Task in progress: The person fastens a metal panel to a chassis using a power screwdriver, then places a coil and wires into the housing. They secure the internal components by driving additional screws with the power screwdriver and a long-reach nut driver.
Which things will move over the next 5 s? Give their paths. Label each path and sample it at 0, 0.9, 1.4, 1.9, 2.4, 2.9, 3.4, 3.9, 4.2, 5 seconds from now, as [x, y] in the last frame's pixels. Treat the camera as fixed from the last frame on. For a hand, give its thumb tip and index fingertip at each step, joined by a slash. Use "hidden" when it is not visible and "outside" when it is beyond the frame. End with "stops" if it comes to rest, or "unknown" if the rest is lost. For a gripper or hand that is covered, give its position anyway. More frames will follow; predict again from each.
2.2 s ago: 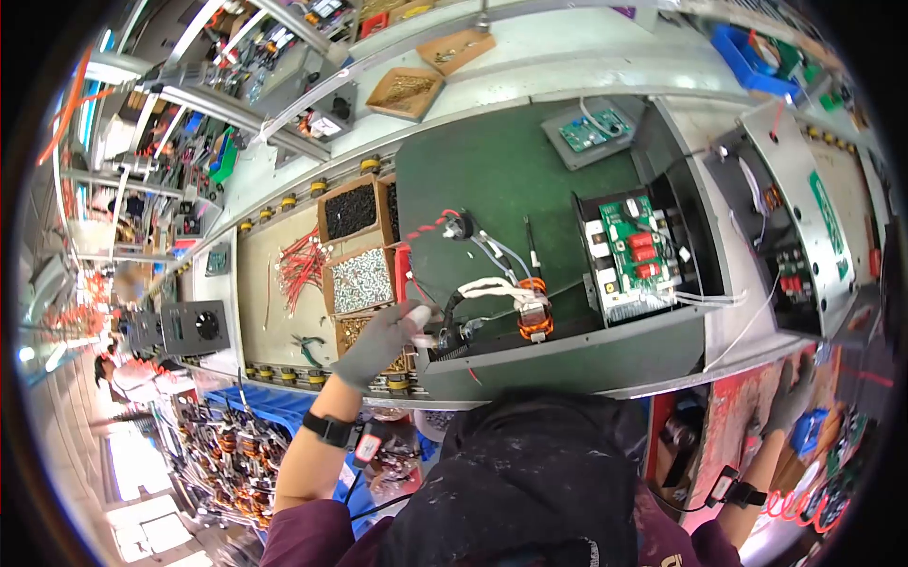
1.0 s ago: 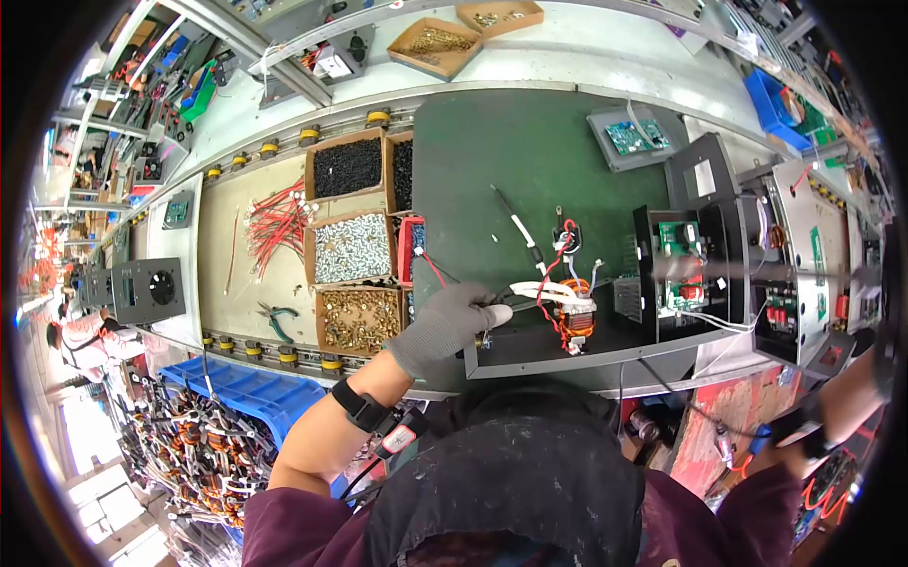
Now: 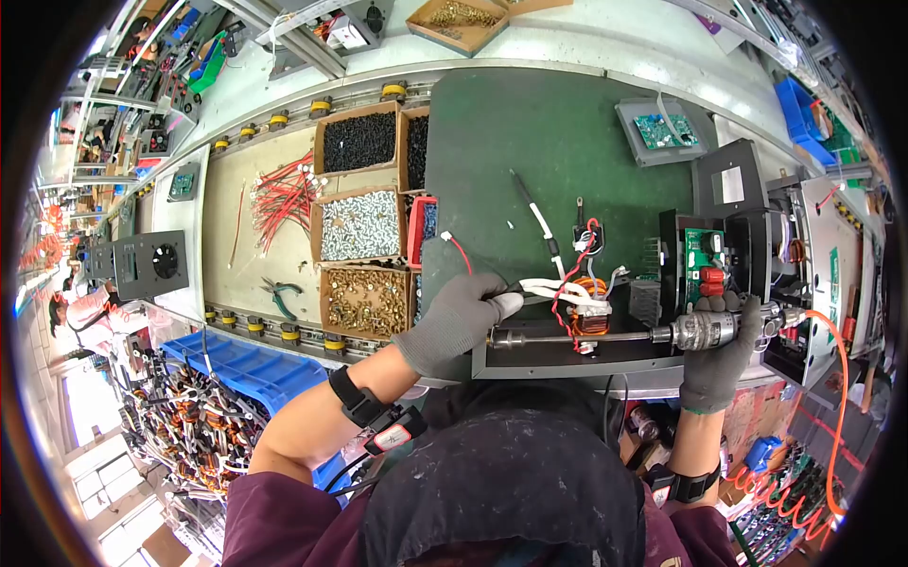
dark grey metal chassis with coil, wires and circuit board: [624, 305] [624, 305] [624, 305] [624, 305] [624, 305] [624, 305] [642, 297] [617, 245] [594, 278] [625, 336]
silver pneumatic long-reach nut driver: [695, 332] [696, 367] hidden hidden hidden hidden outside stops
left hand: [518, 300]/[503, 307] [512, 298]/[504, 302] [517, 333]/[505, 283] [522, 329]/[505, 291] [518, 327]/[506, 299] [519, 325]/[507, 298] [530, 305]/[529, 300] [485, 298]/[490, 281] [486, 310]/[489, 304] [470, 206]/[480, 191]
right hand: [755, 297]/[735, 305] [751, 344]/[736, 337] unknown

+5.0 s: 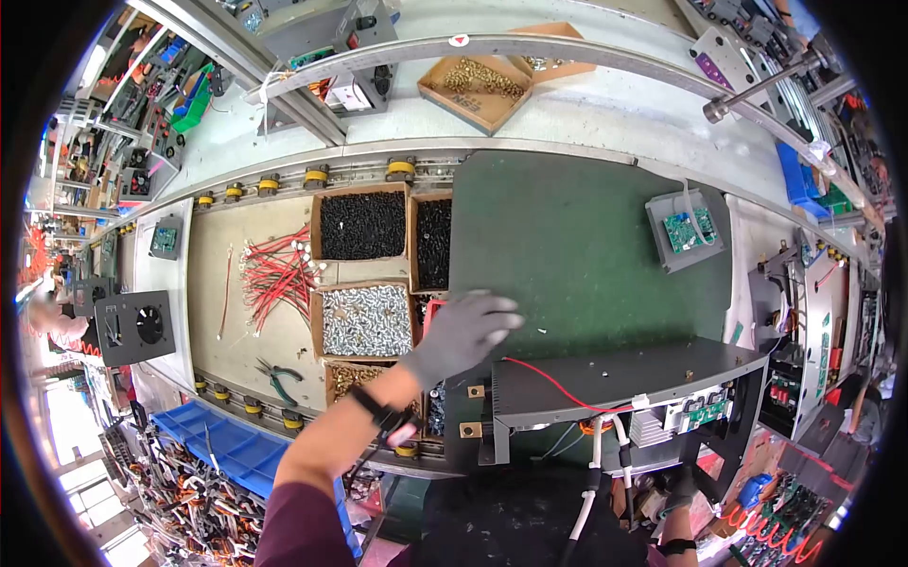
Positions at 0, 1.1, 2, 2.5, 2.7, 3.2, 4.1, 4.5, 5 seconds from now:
dark grey metal chassis with coil, wires and circuit board: [624, 404] [644, 338] [645, 377] [646, 365] [644, 369] [648, 354] [648, 370] [646, 355] [646, 355]
left hand: [502, 332]/[513, 317] [479, 382]/[500, 358] [442, 363]/[451, 342] [405, 422]/[403, 401] [397, 420]/[397, 409] [372, 413]/[392, 403] [443, 408]/[441, 404] [429, 442]/[423, 434] [692, 475]/[690, 462]
right hand: [687, 462]/[682, 460] [690, 451]/[686, 448] [706, 348]/[686, 362] [689, 353]/[679, 357] [699, 363]/[684, 365] [689, 368]/[664, 375] [698, 502]/[691, 486] [717, 495]/[711, 497] [717, 485]/[711, 485]

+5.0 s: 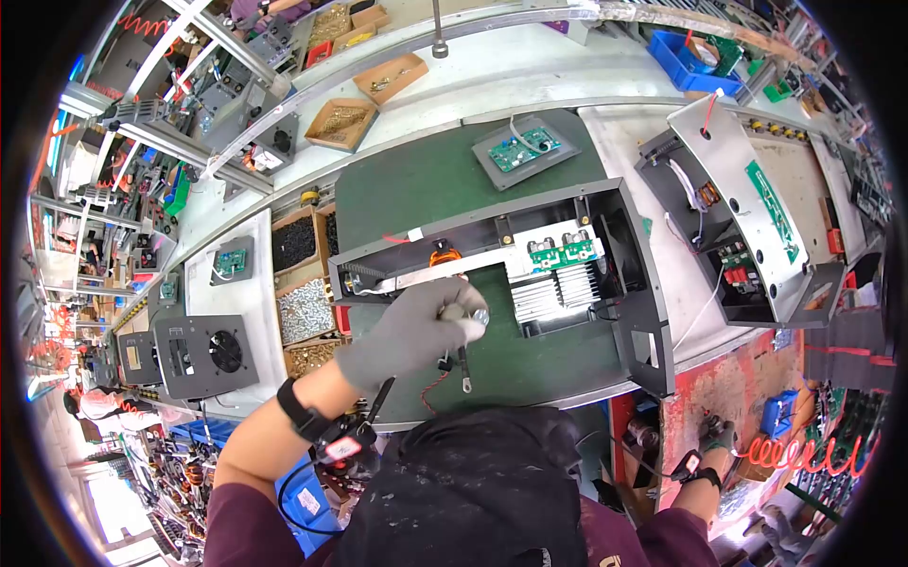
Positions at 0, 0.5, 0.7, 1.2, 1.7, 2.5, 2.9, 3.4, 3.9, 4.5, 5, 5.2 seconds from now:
red pneumatic screwdriver: [717, 432] [741, 428] [773, 433] [331, 350] [411, 192] [478, 198] [473, 199] [448, 220] [186, 327] [154, 428] [343, 519] [522, 438]
left hand: [474, 326]/[475, 315] [481, 290]/[481, 279] [471, 296]/[470, 285] [490, 293]/[491, 276] [499, 283]/[499, 261] [484, 269]/[480, 254] [482, 270]/[479, 256] [382, 295]/[406, 291] [362, 280]/[402, 291] [399, 285]/[420, 325] [430, 321]/[443, 315] [443, 339]/[461, 309]
right hand: [726, 419]/[718, 420] [743, 440]/[746, 413] [779, 435]/[790, 384] [605, 348]/[677, 219] [503, 227]/[548, 168] [495, 217]/[517, 169] [488, 214]/[492, 196] [482, 220]/[495, 187] [305, 330]/[351, 234] [327, 426]/[364, 382] [537, 463]/[601, 404] [605, 386]/[623, 353]

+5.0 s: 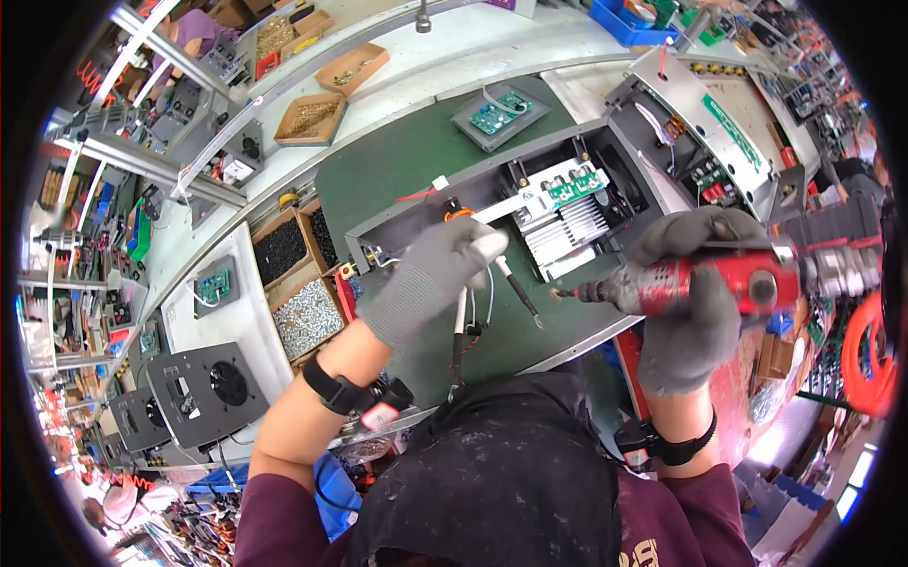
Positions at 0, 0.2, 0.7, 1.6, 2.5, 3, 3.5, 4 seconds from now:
red pneumatic screwdriver: [702, 283] [670, 275] [658, 248] [640, 146] [626, 147] [625, 151] [643, 183] [662, 263]
left hand: [496, 250]/[499, 249] [493, 282]/[505, 247] [511, 265]/[506, 255] [537, 230]/[540, 215] [546, 240]/[552, 216] [537, 232]/[537, 212] [486, 209]/[505, 218] [491, 234]/[516, 249]
right hand: [700, 277]/[713, 224] [677, 255]/[679, 227] [648, 231]/[654, 205] [603, 139]/[625, 108] [584, 152]/[600, 116] [589, 151]/[602, 116] [656, 180]/[658, 104] [670, 283]/[673, 161]

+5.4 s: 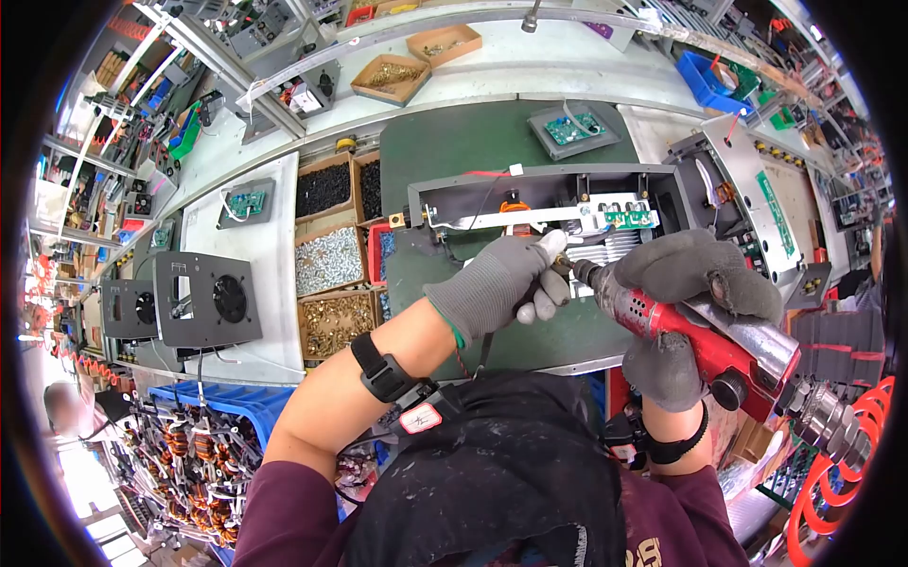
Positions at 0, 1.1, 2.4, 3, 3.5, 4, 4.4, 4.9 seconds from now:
red pneumatic screwdriver: [681, 333] [725, 288] [718, 200] [711, 184] [708, 179] [712, 183] [782, 266] [775, 324]
left hand: [562, 235]/[563, 275] [568, 289]/[583, 279] [599, 257]/[612, 244] [573, 257]/[590, 234] [592, 260]/[591, 233] [592, 255]/[592, 230] [498, 185]/[493, 153] [440, 331]/[453, 314]
right hand: [656, 348]/[709, 265] [750, 263]/[736, 241] [685, 182]/[704, 167] [694, 173]/[712, 158] [696, 168]/[713, 152] [705, 173]/[713, 153] [784, 254]/[788, 226] [781, 312]/[786, 283]

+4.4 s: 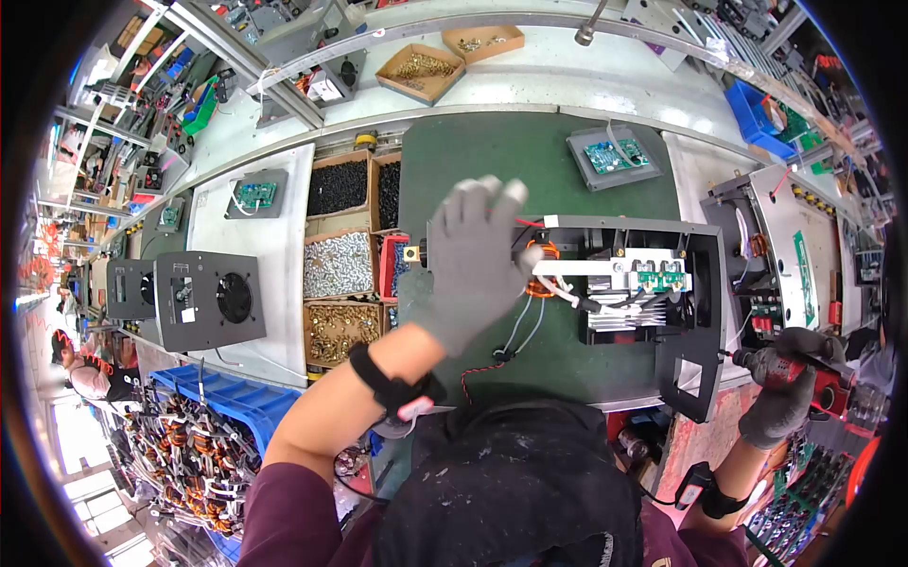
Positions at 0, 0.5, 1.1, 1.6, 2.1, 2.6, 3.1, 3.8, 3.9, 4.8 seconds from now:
red pneumatic screwdriver: [802, 380] [778, 428] [774, 415] [760, 375] [751, 358] [688, 391] [663, 408] [667, 406] [666, 409] [733, 436]
left hand: [530, 243]/[530, 206] [447, 392]/[463, 378] [411, 87]/[413, 82] [422, 74]/[420, 71] [349, 123]/[361, 118] [514, 310]/[523, 338] [502, 311]/[513, 346] [509, 316]/[514, 358] [506, 313]/[514, 356] [463, 323]/[460, 307]
right hand: [808, 372]/[819, 337] [787, 420]/[801, 388] [786, 401]/[772, 376] [780, 354]/[773, 348] [770, 371]/[790, 316] [723, 433]/[764, 324] [680, 441]/[729, 311] [693, 432]/[730, 301] [692, 434]/[725, 295] [757, 468]/[802, 346]

